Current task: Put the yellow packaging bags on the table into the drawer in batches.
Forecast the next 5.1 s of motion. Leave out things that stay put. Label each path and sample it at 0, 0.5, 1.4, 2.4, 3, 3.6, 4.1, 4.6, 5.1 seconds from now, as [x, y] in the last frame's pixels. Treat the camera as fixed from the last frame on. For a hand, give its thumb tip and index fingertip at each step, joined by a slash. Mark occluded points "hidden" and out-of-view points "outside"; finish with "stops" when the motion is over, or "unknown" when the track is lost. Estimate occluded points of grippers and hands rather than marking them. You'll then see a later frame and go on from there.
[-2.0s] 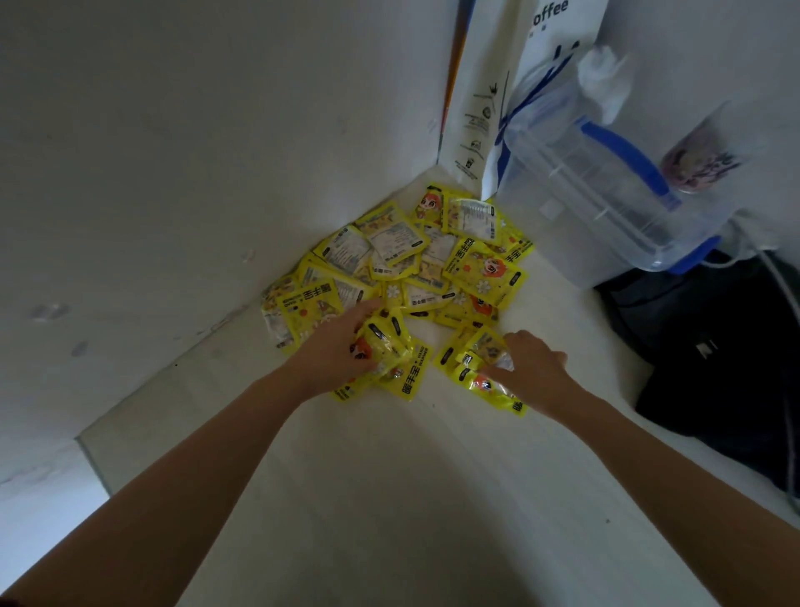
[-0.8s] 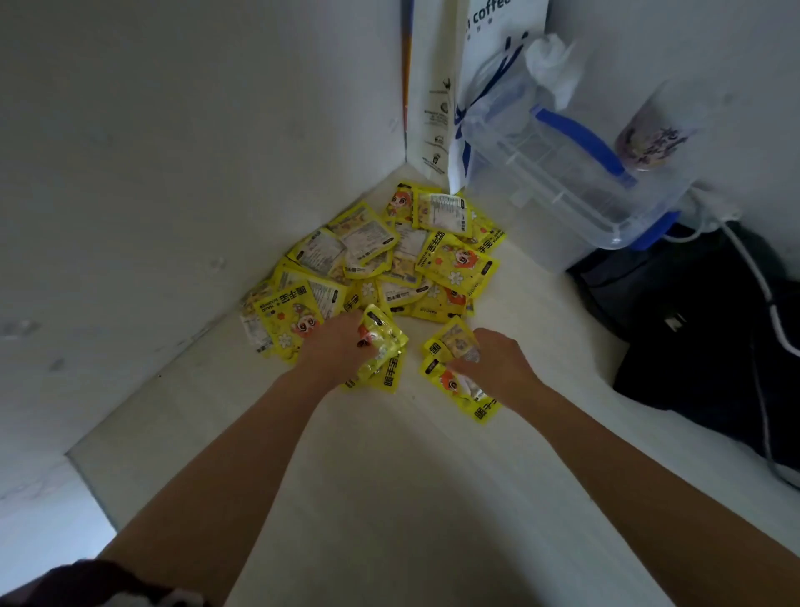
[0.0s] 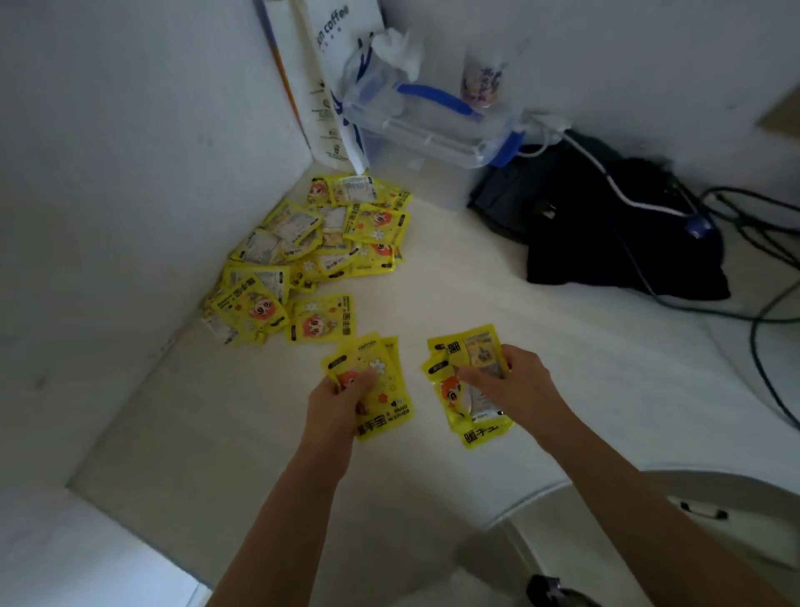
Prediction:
bunch of yellow packets: [371, 384] [525, 521] outside outside outside outside outside outside hidden
bunch of yellow packets: [469, 386] [619, 575] outside outside outside outside outside outside hidden
left hand: [377, 375]/[376, 371] [547, 521]/[536, 502] outside outside outside outside outside outside [479, 553]/[469, 533]
right hand: [460, 368]/[470, 366] [637, 574]/[642, 577] outside outside outside outside outside outside [576, 481]/[554, 461]

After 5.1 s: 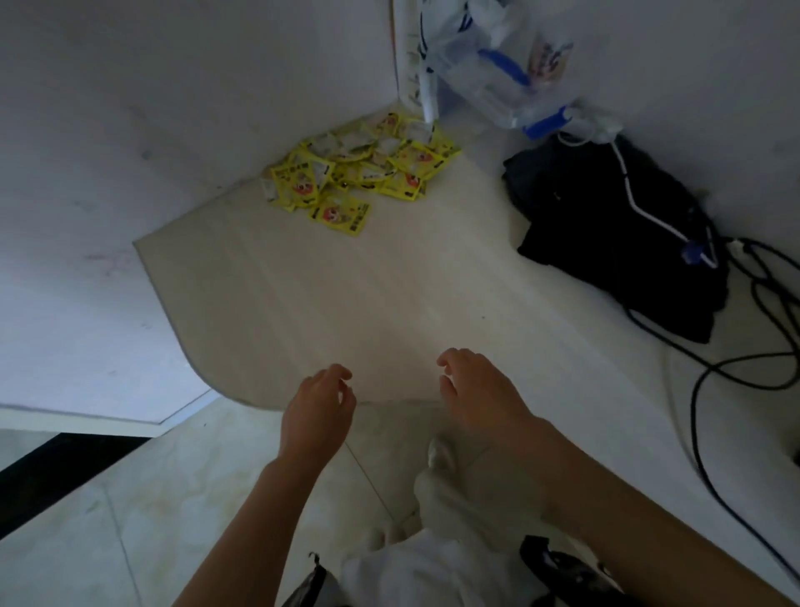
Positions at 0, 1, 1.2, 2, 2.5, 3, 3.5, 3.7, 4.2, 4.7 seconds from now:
bunch of yellow packets: [300, 183] [300, 183] [300, 183] [290, 202] [302, 185] [312, 181] [315, 184] [315, 183] [302, 163] [269, 170]
bunch of yellow packets: [340, 214] [340, 214] [340, 214] [337, 216] [360, 202] [407, 149] [409, 160] [407, 159] [408, 149] [375, 114]
left hand: [348, 385]/[350, 373] [276, 222]/[278, 223] [286, 197]/[278, 201] [303, 202]/[271, 199] [295, 190]/[289, 183] [301, 177]/[313, 163] [303, 189]/[312, 172] [301, 182]/[310, 170] [290, 166]/[308, 139] [275, 176]/[267, 159]
right hand: [443, 370]/[439, 357] [363, 204]/[369, 202] [353, 200]/[360, 198] [346, 221]/[348, 200] [362, 205]/[370, 195] [409, 153]/[415, 147] [411, 162]/[424, 153] [411, 164]/[422, 158] [405, 151]/[416, 134] [369, 119]/[375, 115]

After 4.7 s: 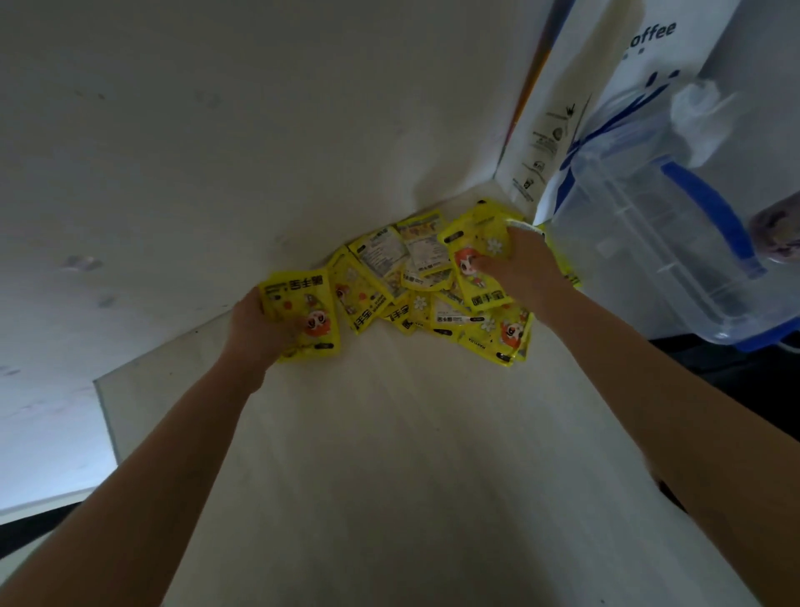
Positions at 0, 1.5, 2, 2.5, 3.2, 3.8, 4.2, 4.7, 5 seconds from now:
bunch of yellow packets: [301, 314] [326, 334] [362, 434] [403, 575] outside outside outside outside outside
bunch of yellow packets: [481, 257] [456, 253] [504, 423] outside outside outside outside outside outside
left hand: [311, 324]/[299, 292] [333, 339]/[323, 321] [367, 445]/[358, 424] [407, 595]/[401, 561] outside outside outside outside outside
right hand: [467, 256]/[477, 247] [444, 246]/[461, 226] [500, 424]/[499, 396] outside/[548, 597] outside outside outside outside outside

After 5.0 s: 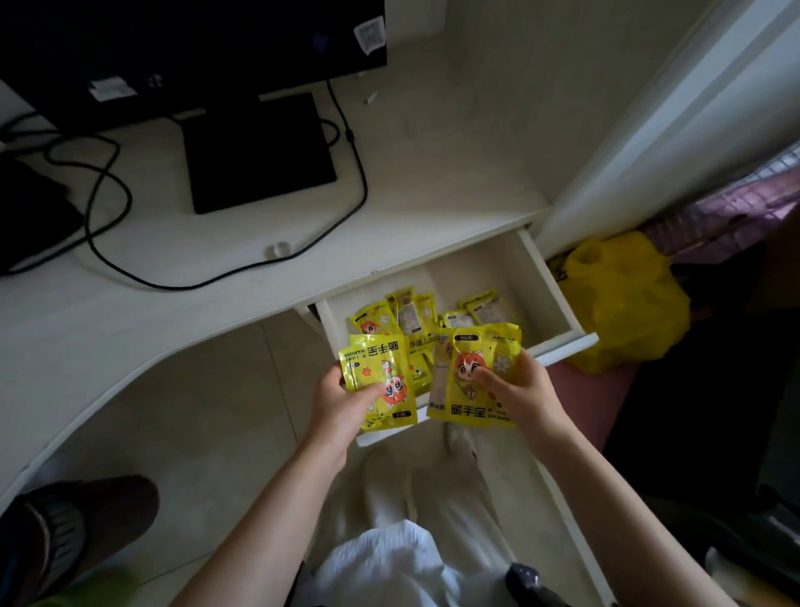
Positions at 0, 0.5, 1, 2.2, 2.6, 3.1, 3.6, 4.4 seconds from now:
bunch of yellow packets: [380, 380] [424, 354] [441, 314] [447, 295] [447, 295] hidden hidden hidden
bunch of yellow packets: [475, 375] [495, 314] [486, 294] [483, 286] [483, 286] hidden hidden hidden
left hand: [387, 386]/[373, 372] [437, 349]/[419, 345] [449, 307]/[413, 307] [376, 360]/[369, 345] [222, 502]/[217, 481] outside outside outside
right hand: [472, 371]/[480, 352] [495, 301]/[497, 296] [480, 290]/[478, 285] [431, 321]/[418, 304] [292, 440]/[286, 424] [35, 552]/[40, 534] outside outside

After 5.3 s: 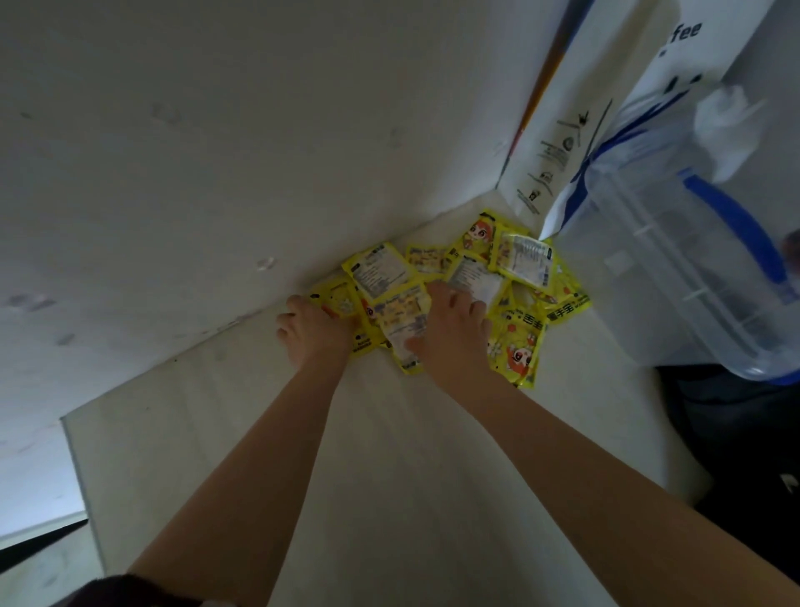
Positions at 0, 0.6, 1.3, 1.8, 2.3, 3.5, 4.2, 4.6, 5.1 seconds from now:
bunch of yellow packets: [345, 314] [327, 330] [379, 284] [390, 272] [385, 284] [455, 323] [449, 439] [477, 577] outside
bunch of yellow packets: [408, 325] [437, 323] [476, 287] [467, 275] [537, 293] [531, 338] [584, 446] outside outside
left hand: [345, 317]/[303, 309] [338, 331]/[328, 330] [386, 278]/[378, 283] [390, 269]/[383, 276] [380, 283]/[362, 275] [468, 313]/[444, 299] [445, 437]/[417, 413] [473, 572]/[452, 541] outside
right hand: [409, 338]/[439, 291] [441, 330]/[445, 314] [471, 287]/[488, 290] [473, 278]/[475, 272] [538, 298]/[545, 285] [530, 346]/[538, 335] [592, 449]/[603, 435] outside outside

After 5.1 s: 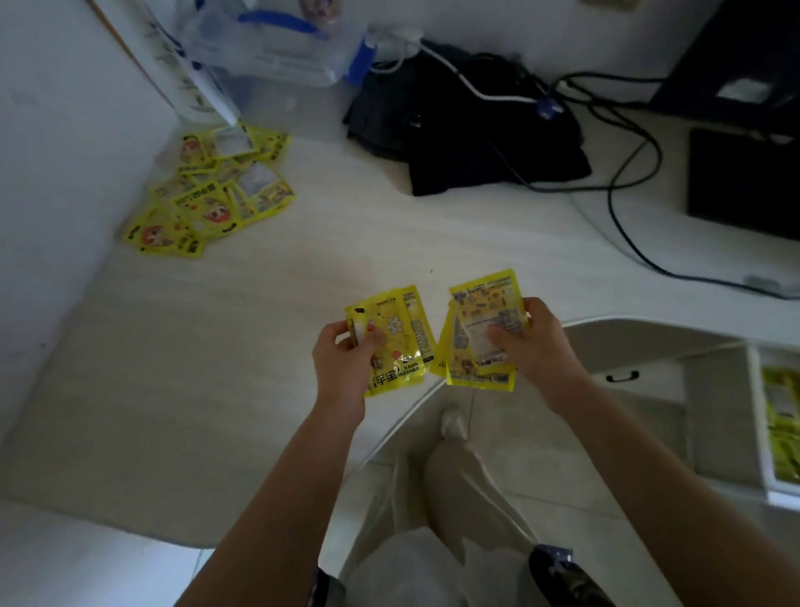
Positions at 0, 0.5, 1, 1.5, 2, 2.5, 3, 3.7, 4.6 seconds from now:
bunch of yellow packets: [391, 339] [586, 429] [788, 494] outside outside [780, 441] [776, 435] [776, 435] hidden
bunch of yellow packets: [482, 330] [721, 484] outside outside outside outside outside outside hidden
left hand: [383, 330]/[362, 322] [582, 419]/[563, 402] [782, 482]/[765, 464] outside outside/[784, 403] [781, 434]/[759, 431] outside/[794, 419] [687, 446]/[674, 440] [378, 374]/[368, 365]
right hand: [490, 326]/[502, 312] [717, 475]/[737, 460] outside outside outside outside outside [756, 428]/[731, 411] [450, 320]/[434, 310]

